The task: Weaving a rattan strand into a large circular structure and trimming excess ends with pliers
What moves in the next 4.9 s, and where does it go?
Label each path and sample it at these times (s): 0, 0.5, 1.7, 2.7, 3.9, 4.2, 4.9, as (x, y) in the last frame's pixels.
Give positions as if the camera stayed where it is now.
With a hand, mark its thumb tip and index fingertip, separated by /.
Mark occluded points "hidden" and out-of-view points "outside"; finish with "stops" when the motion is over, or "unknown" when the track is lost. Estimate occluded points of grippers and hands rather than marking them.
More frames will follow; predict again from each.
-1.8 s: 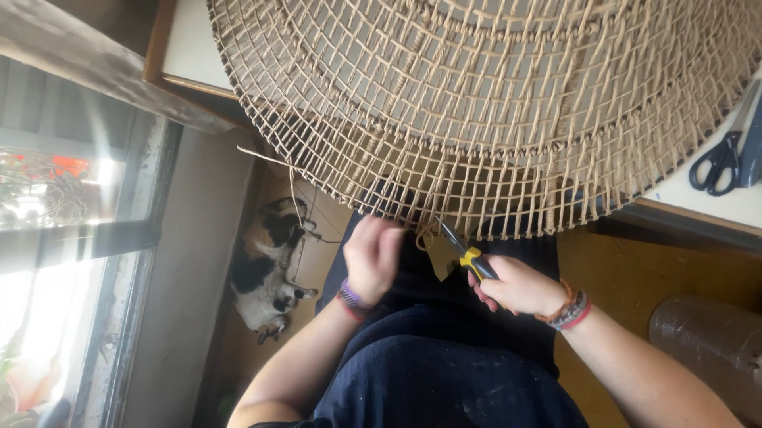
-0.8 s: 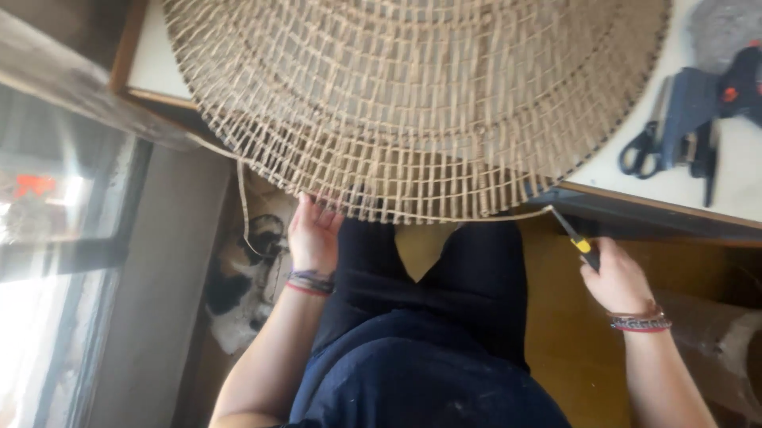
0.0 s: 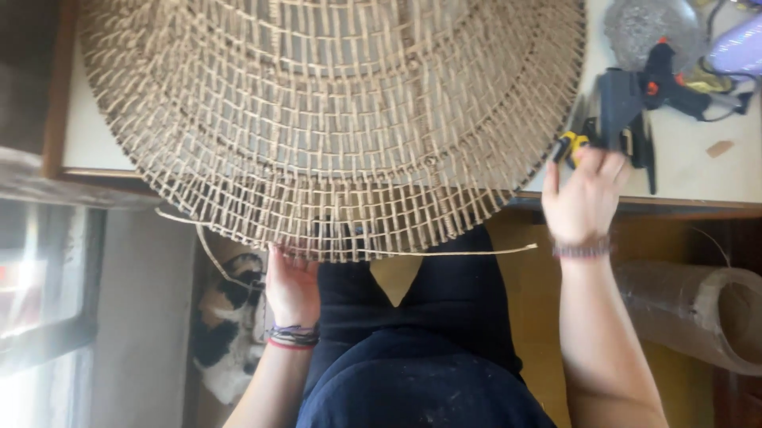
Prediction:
yellow and black pliers: (575, 143) (548, 151) stops
long thin rattan strand: (441, 253) (357, 247) (409, 253) (392, 253) (380, 255) (376, 254) (398, 250)
large round woven rattan structure: (333, 101) (352, 106) (344, 113) (348, 113) stops
right hand: (544, 166)/(575, 155) (375, 257)/(391, 257) (472, 277)/(484, 280) (419, 262)/(430, 255) (396, 260)/(416, 261) (381, 259)/(389, 249) (410, 255)/(428, 258)

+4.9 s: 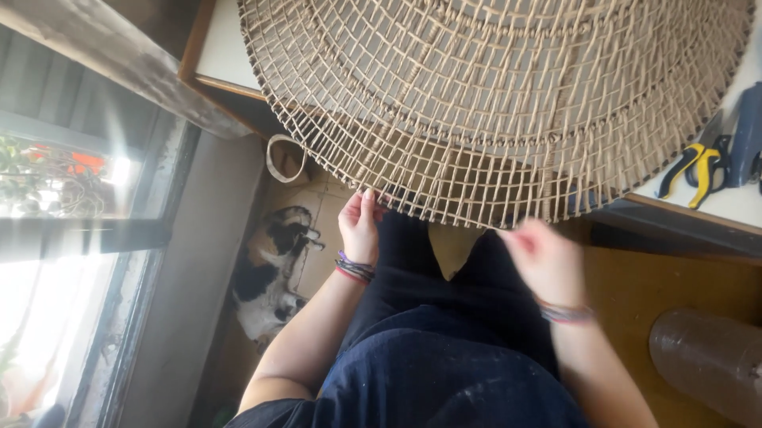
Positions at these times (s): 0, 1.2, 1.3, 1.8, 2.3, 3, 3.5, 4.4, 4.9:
long thin rattan strand: (488, 228) (450, 219) (456, 220) (460, 227) (505, 236) (468, 227) stops
large round woven rattan structure: (491, 83) (477, 82) (477, 82) (483, 85) (485, 84) (479, 89) (479, 90) (478, 94) (473, 96)
left hand: (369, 190)/(380, 201) (309, 172)/(298, 175) (306, 174)/(302, 158) (359, 193)/(351, 187) (362, 195)/(369, 192) (320, 151)/(327, 150) (316, 159)/(321, 153) (330, 165)/(333, 151) (335, 166)/(332, 149)
right hand: (500, 235)/(516, 243) (455, 218)/(488, 242) (461, 216)/(491, 243) (470, 228)/(505, 252) (529, 236)/(552, 258) (475, 221)/(505, 248) (473, 224)/(506, 249) (475, 220)/(508, 246) (477, 217)/(510, 245)

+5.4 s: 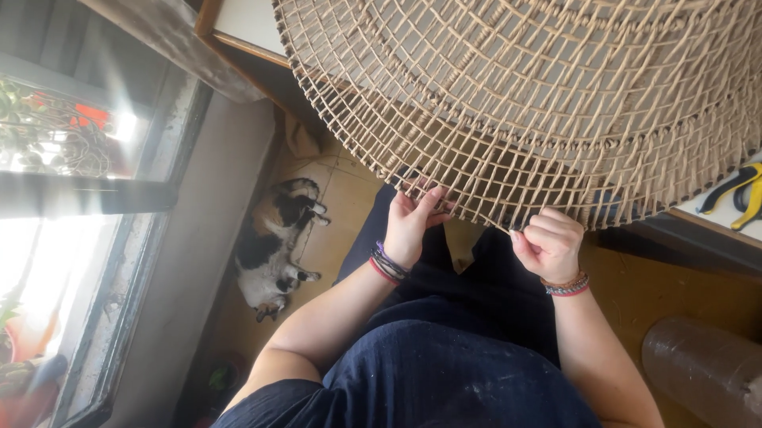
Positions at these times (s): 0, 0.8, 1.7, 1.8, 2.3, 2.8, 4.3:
long thin rattan strand: (502, 229) (498, 226) (514, 227) (513, 229) (509, 224) (513, 227) (523, 259)
large round woven rattan structure: (526, 86) (527, 85) (537, 83) (539, 85) (535, 83) (535, 80) (560, 38)
left hand: (438, 188)/(430, 182) (452, 197)/(437, 182) (411, 191)/(433, 196) (412, 190)/(433, 196) (457, 194)/(452, 196) (407, 192)/(433, 193) (447, 225)/(438, 224)
right hand: (510, 229)/(539, 253) (514, 227)/(541, 250) (528, 217)/(552, 249) (525, 221)/(550, 252) (520, 218)/(550, 247) (526, 226)/(542, 235) (611, 294)/(615, 286)

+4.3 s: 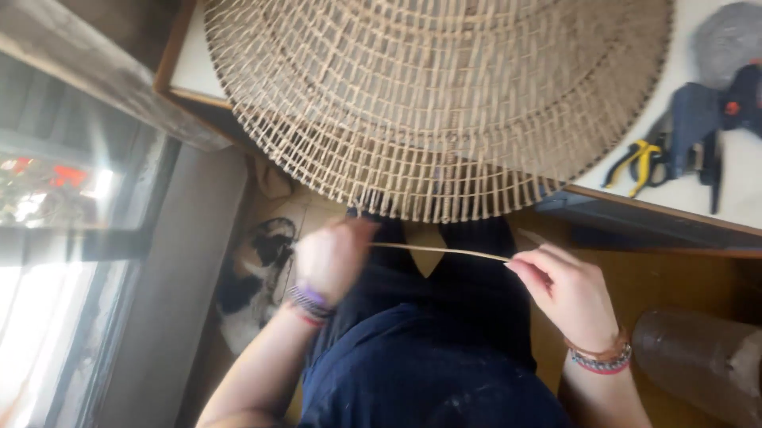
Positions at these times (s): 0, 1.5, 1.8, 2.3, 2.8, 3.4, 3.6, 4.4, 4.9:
yellow and black pliers: (642, 152) (642, 152) (642, 152) (643, 163) (590, 204) (375, 253) (365, 253) (369, 246) (442, 284)
long thin rattan strand: (438, 250) (463, 242) (509, 228) (450, 212) (354, 270) (327, 271) (322, 265) (331, 270) (309, 221)
large round woven rattan structure: (435, 77) (435, 77) (435, 77) (455, 55) (439, 88) (385, 107) (378, 109) stops
left hand: (369, 229)/(364, 230) (400, 232)/(396, 204) (435, 221)/(450, 208) (457, 215)/(454, 217) (321, 213)/(320, 205) (335, 215)/(329, 218) (333, 211)/(325, 215) (333, 213)/(327, 213) (369, 242)/(378, 217)
right hand: (516, 270)/(517, 262) (533, 255)/(540, 257) (565, 239)/(573, 242) (635, 178)/(662, 162) (601, 240)/(566, 192) (392, 300)/(368, 280) (381, 296)/(358, 278) (389, 282)/(366, 273) (465, 308)/(460, 289)

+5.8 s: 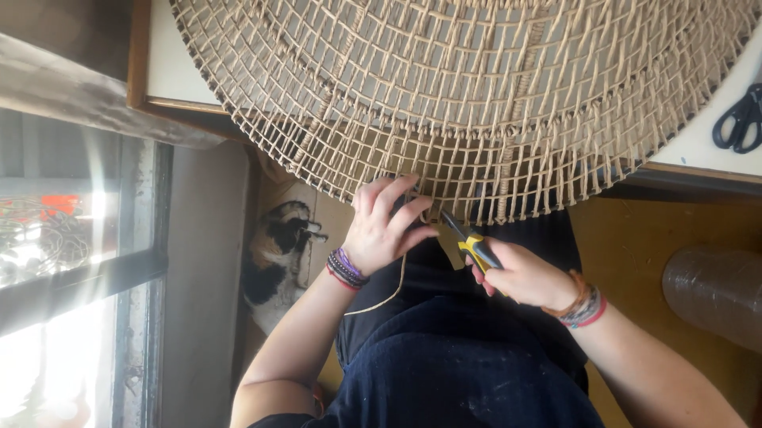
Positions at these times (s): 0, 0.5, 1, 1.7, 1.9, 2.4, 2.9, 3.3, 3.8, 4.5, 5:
yellow and black pliers: (470, 245) (531, 267) (494, 250) (556, 251) (594, 249) (479, 260) (429, 248) (496, 251) (477, 257) (477, 240) (558, 267)
long thin rattan strand: (400, 283) (371, 224) (362, 231) (374, 243) (360, 207) (406, 253) (310, 205) (321, 198) (320, 223) (324, 213) (471, 219)
large round woven rattan structure: (464, 77) (454, 72) (474, 77) (468, 66) (464, 64) (454, 64) (439, 68) (448, 65) (462, 69) (470, 63) (471, 62)
left hand: (441, 228)/(431, 197) (468, 241)/(472, 213) (455, 210)/(438, 220) (398, 201)/(415, 188) (370, 208)/(386, 195) (396, 264)/(379, 231) (384, 207)/(375, 211) (390, 206)/(369, 208) (431, 215)/(421, 221) (344, 211)/(368, 210) (349, 202)/(363, 197)
right hand: (488, 272)/(476, 273) (551, 290)/(543, 261) (524, 282)/(486, 269) (569, 274)/(575, 246) (609, 263)/(614, 254) (505, 272)/(492, 254) (459, 283)/(431, 271) (515, 277)/(517, 248) (504, 292)/(474, 279) (497, 264)/(495, 245) (582, 277)/(577, 268)

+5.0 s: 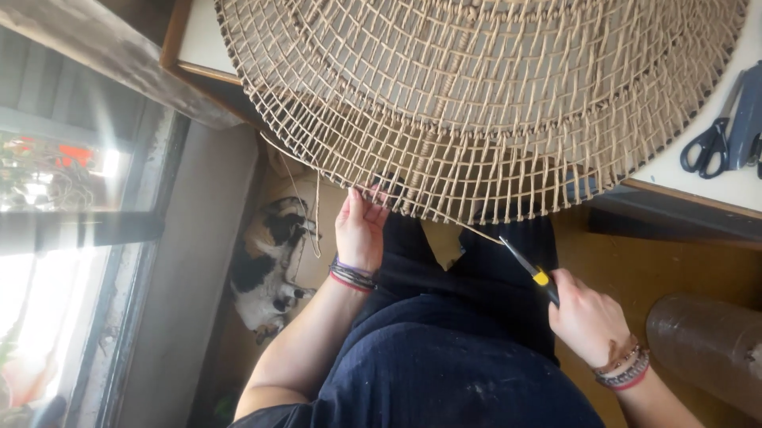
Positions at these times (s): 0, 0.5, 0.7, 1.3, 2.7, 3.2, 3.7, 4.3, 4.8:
yellow and black pliers: (539, 277) (496, 261) (483, 254) (500, 246) (718, 115) stops
long thin rattan strand: (464, 226) (432, 224) (410, 211) (430, 223) (504, 238) (486, 217) (467, 216) (483, 220) (482, 217)
large round woven rattan structure: (479, 78) (485, 81) (488, 81) (491, 76) (461, 57) (472, 73) (468, 75) (467, 66) (463, 70)
left hand: (352, 193)/(365, 190) (444, 227)/(436, 232) (440, 220)/(428, 225) (388, 196)/(390, 200) (385, 196)/(387, 192) (381, 195)/(384, 194) stops
right hand: (562, 292)/(559, 283) (514, 292)/(494, 273) (507, 292)/(477, 280) (520, 272)/(520, 253) (646, 175)/(673, 165) (529, 232)/(545, 236) (499, 236)/(513, 245) (562, 249)/(575, 259) (541, 239)/(560, 245)

